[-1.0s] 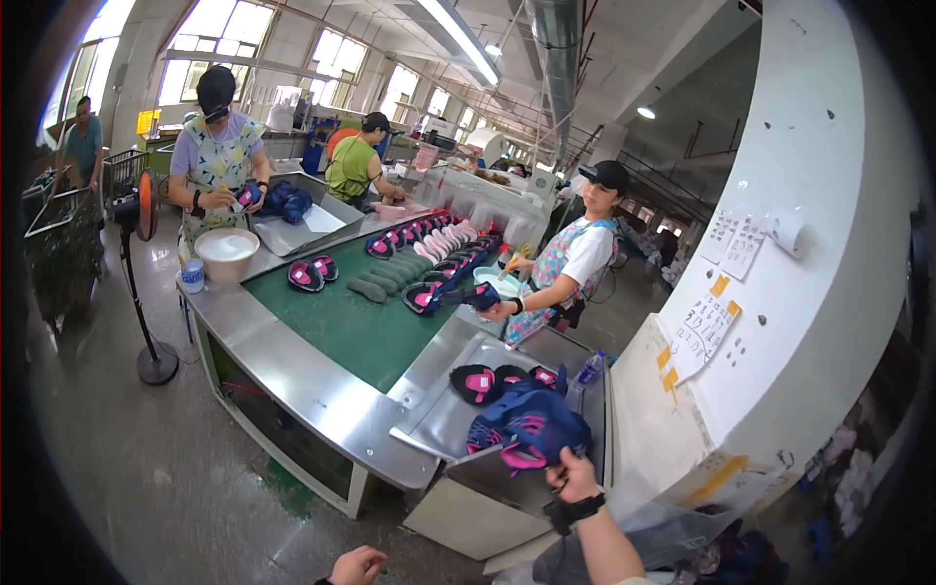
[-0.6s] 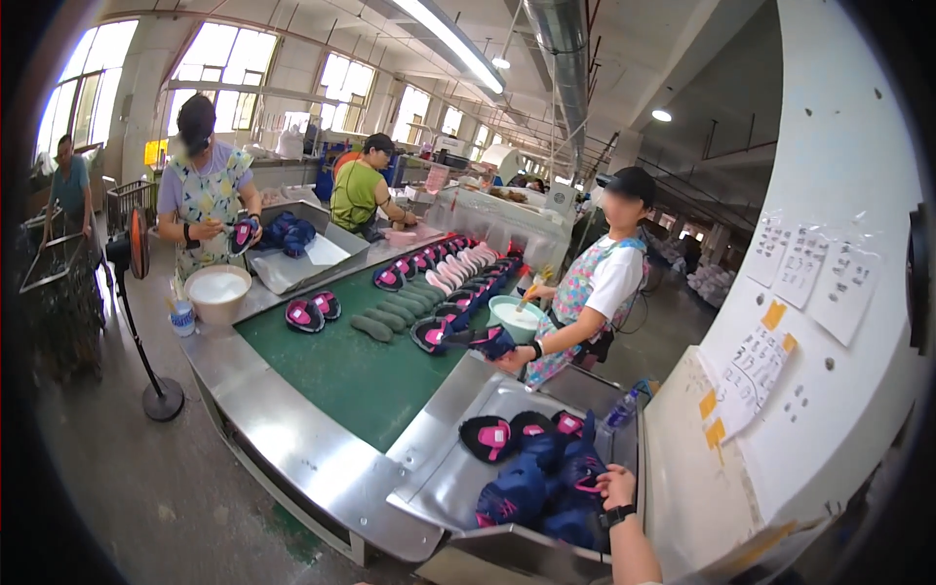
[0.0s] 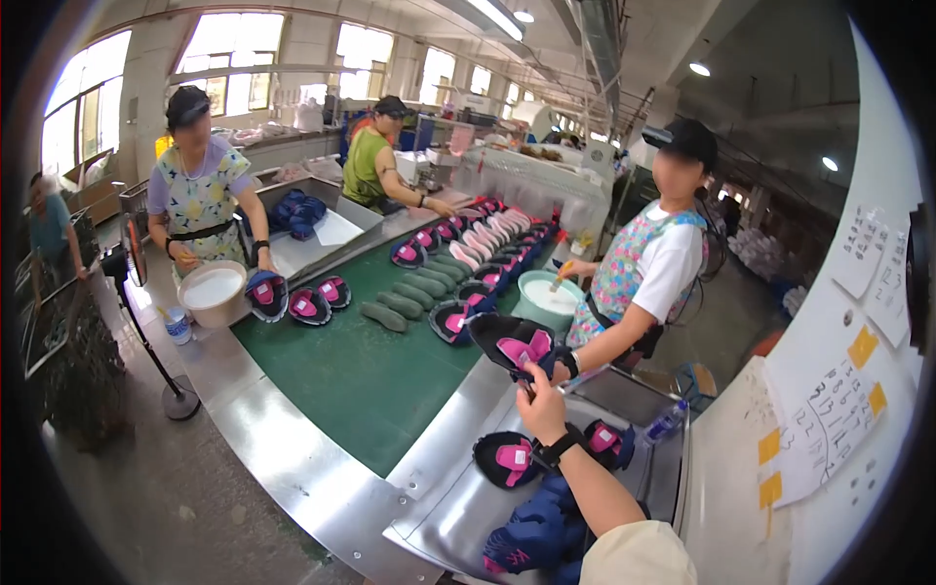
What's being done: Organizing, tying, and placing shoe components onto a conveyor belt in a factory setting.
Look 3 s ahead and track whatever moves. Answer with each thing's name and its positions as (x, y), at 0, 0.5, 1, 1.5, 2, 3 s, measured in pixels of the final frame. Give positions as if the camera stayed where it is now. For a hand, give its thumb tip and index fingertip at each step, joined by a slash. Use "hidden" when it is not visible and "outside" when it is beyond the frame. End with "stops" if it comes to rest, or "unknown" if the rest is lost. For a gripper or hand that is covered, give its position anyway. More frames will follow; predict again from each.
left hand: outside (347, 574)/(349, 571) (355, 574)/(356, 569) (355, 582)/(352, 575) outside unknown
right hand: (518, 393)/(532, 359) (519, 427)/(520, 409) (506, 432)/(500, 410) (447, 539)/(442, 538) (437, 449)/(432, 456) outside

